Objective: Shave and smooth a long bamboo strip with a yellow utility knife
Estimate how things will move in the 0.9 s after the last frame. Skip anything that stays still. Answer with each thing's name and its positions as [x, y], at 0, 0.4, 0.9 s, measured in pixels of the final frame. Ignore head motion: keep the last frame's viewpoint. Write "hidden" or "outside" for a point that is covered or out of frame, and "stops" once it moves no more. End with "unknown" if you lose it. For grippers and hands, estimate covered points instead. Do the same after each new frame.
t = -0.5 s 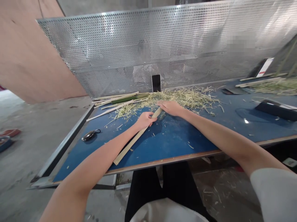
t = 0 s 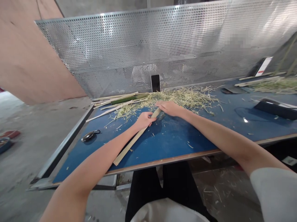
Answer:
small gray sandpaper piece: [161, 113] [153, 113] [153, 113]

